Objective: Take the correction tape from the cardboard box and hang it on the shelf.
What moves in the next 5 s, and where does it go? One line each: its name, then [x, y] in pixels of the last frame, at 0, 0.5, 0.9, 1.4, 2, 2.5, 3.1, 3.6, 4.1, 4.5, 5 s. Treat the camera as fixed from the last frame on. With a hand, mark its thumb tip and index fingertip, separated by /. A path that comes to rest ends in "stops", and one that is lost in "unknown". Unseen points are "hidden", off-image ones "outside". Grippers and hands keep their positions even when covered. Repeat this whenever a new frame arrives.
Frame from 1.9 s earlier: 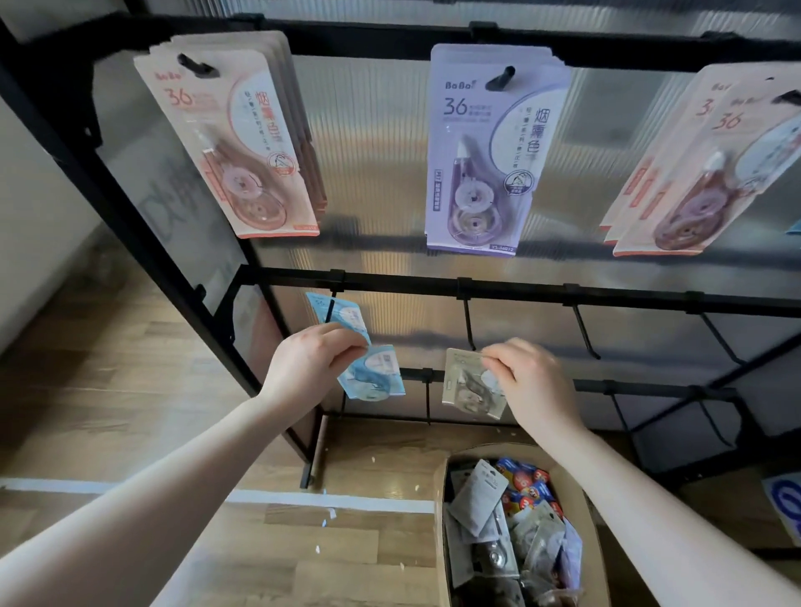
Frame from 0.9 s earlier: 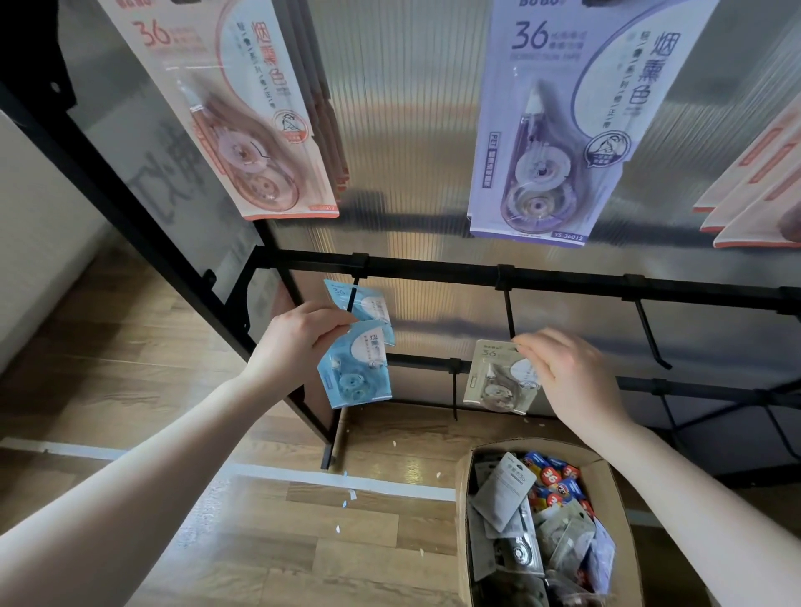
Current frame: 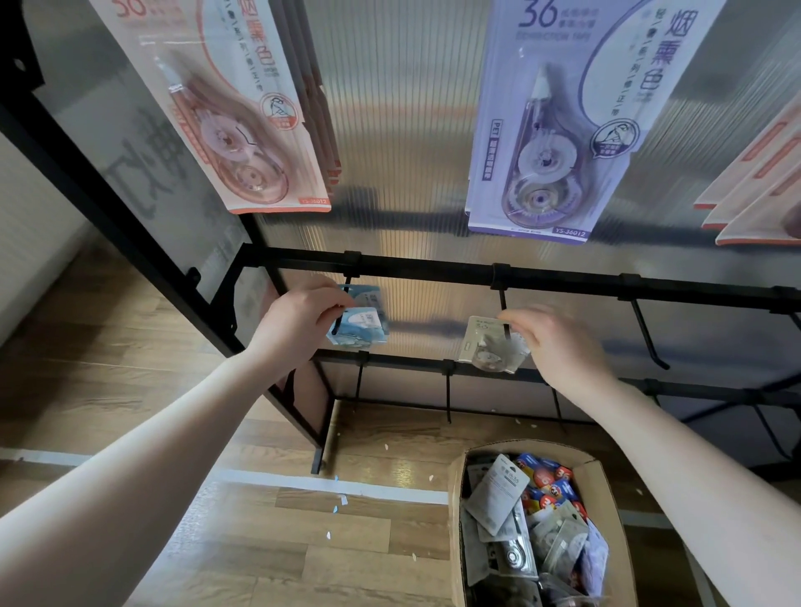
beige correction tape pack: [493, 345] [488, 329] [501, 329] stops
beige correction tape pack: hidden hidden hidden hidden hidden [497, 537] [497, 537] [497, 537] [500, 526] [519, 540] [520, 570]
beige correction tape pack: [564, 544] [564, 544] [564, 544] [564, 544] [564, 544] [564, 544] [564, 544] [561, 549] [568, 562] [582, 557] [572, 559]
left hand: [334, 304]/[349, 300] [340, 304]/[351, 299] [359, 322]/[358, 300] [425, 415]/[414, 374] [546, 539]/[514, 491] [508, 573]/[508, 527] [488, 600]/[489, 544] [480, 566]/[484, 535] [492, 551]/[488, 547] [489, 523]/[501, 516] [472, 549]/[480, 537]
right hand: [519, 329]/[499, 306] [514, 319]/[506, 292] [527, 346]/[536, 302] [575, 419]/[588, 374] [673, 553]/[671, 504] [621, 576]/[619, 539] [571, 571]/[569, 543] [582, 538]/[575, 516] [579, 546]/[588, 551] [595, 539]/[600, 541] [585, 539]/[587, 540]

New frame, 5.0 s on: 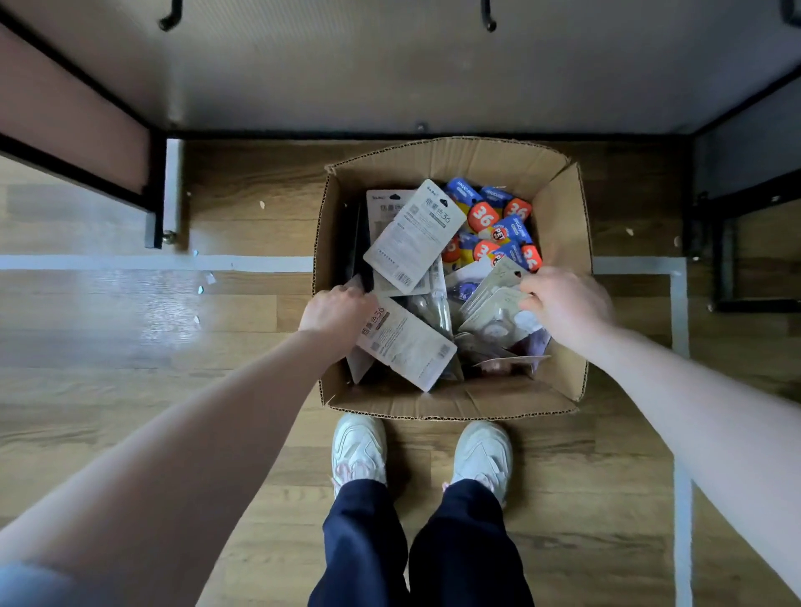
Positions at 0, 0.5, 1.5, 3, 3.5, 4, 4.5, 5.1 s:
beige correction tape pack: [403, 340] [407, 345] [387, 291] hidden hidden hidden hidden hidden
beige correction tape pack: [501, 319] [503, 312] [531, 297] hidden hidden hidden hidden hidden
left hand: [350, 319]/[366, 303] [371, 333]/[391, 297] [379, 264]/[373, 269] unknown
right hand: [524, 291]/[529, 292] [525, 272]/[528, 271] [560, 260]/[571, 273] unknown

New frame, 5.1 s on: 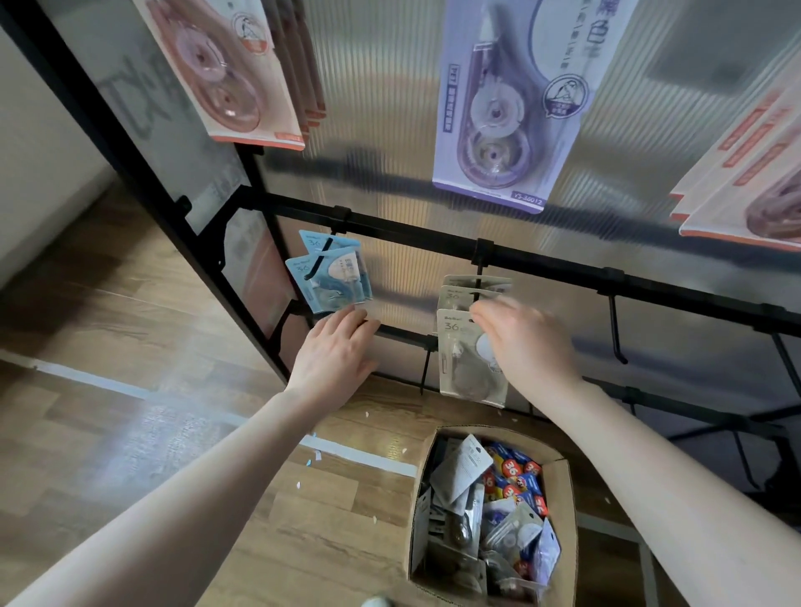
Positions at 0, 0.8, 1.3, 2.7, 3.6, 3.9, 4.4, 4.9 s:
beige correction tape pack: [472, 357] [464, 320] [475, 308] stops
beige correction tape pack: [421, 528] [421, 528] [421, 528] [429, 532] [441, 525] [444, 519] [477, 483] [489, 430]
beige correction tape pack: [514, 529] [514, 529] [514, 529] [514, 529] [512, 535] [519, 522] [563, 510] [561, 450]
left hand: [370, 369]/[371, 326] [382, 381]/[381, 336] [424, 412]/[420, 368] [425, 511]/[430, 497] [455, 504]/[447, 504] [451, 503]/[448, 504] [477, 468]/[475, 470] [487, 412]/[482, 411]
right hand: [485, 327]/[479, 319] [493, 314]/[484, 288] [540, 402]/[551, 365] [536, 538]/[538, 512] [527, 525]/[535, 530] [529, 516]/[539, 526] [570, 505]/[573, 505] [575, 460]/[579, 453]

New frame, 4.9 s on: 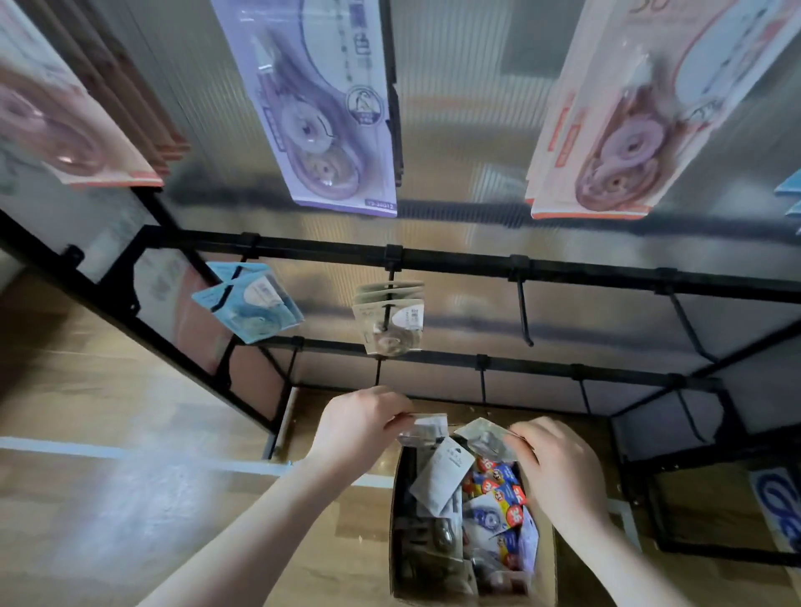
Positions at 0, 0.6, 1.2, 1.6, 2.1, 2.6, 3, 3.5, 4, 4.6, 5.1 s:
beige correction tape pack: [422, 431] [398, 357] [404, 354] [397, 359] [392, 335] [394, 340] [388, 331] stops
beige correction tape pack: [488, 439] [468, 401] [517, 376] [510, 373] [504, 331] [508, 320] stops
purple correction tape pack: [442, 474] [442, 474] [442, 474] [442, 474] [442, 474] [442, 474] [442, 474] [442, 474] [442, 474] [442, 475] [416, 480]
left hand: [412, 414]/[409, 414] [392, 332]/[394, 330] [376, 323]/[392, 317] [375, 325]/[393, 319] [375, 308]/[393, 297] [368, 313]/[380, 294] [385, 367]/[372, 319] [427, 495]/[415, 456] [463, 479]/[456, 449] [453, 450]/[456, 439] [421, 447]/[421, 454]
right hand: [508, 446]/[510, 438] [496, 387]/[496, 384] [536, 357]/[531, 339] [545, 354]/[524, 331] [533, 312]/[517, 292] [541, 313]/[547, 284] [563, 363]/[574, 329] [520, 471]/[527, 444] [513, 525]/[525, 498] [518, 523]/[524, 499] [485, 519]/[488, 498]

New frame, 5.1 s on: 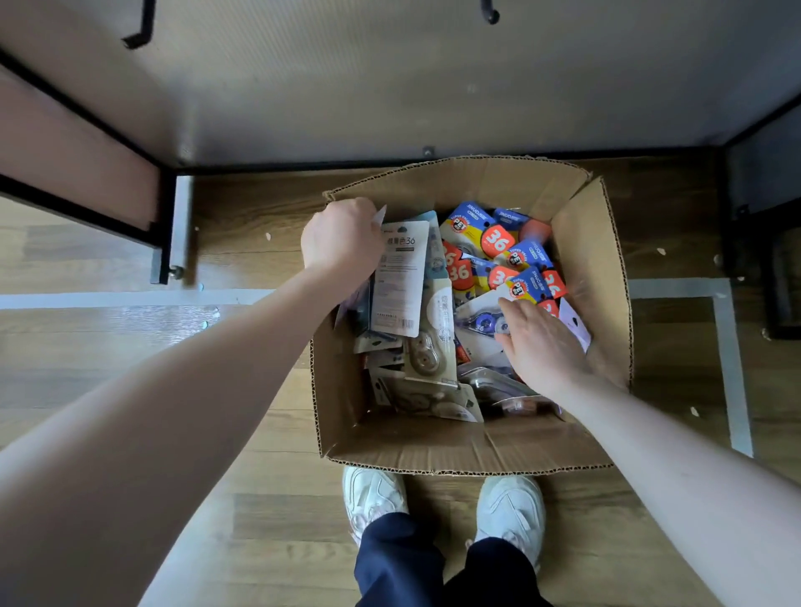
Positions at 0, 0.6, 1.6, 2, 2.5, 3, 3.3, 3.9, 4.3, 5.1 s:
purple correction tape pack: [358, 275] [343, 274] [342, 275] [346, 257] hidden hidden hidden hidden hidden hidden
beige correction tape pack: [431, 338] [433, 341] [426, 373] [498, 310] hidden hidden hidden hidden hidden hidden
left hand: [362, 215]/[364, 230] [339, 217]/[339, 237] [324, 238]/[333, 248] [317, 225]/[324, 241] unknown
right hand: [495, 326]/[500, 295] [457, 298]/[454, 290] [439, 336]/[444, 327] [523, 275]/[521, 272] unknown

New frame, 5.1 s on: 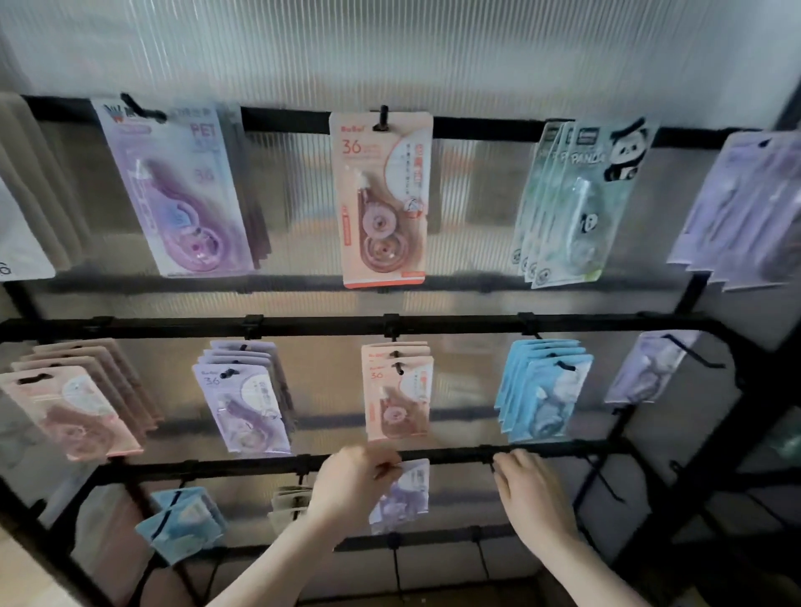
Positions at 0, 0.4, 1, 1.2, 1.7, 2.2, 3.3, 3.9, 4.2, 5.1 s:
purple correction tape pack: [400, 493] [449, 481] [644, 445] [668, 422] [671, 407] [643, 388] [646, 386] [646, 386] hidden hidden
left hand: [404, 460]/[401, 464] [474, 445]/[471, 447] [723, 405]/[700, 413] [768, 377]/[730, 386] [734, 359]/[724, 376] [702, 347]/[694, 346] [593, 492]/[571, 459] outside/[339, 604] outside outside
right hand: [499, 492]/[499, 480] [597, 507]/[600, 491] [791, 488]/[784, 466] [789, 496]/[790, 478] [792, 487]/[799, 470] [765, 492]/[772, 476] [690, 527]/[685, 489] [512, 606]/[507, 561] outside outside

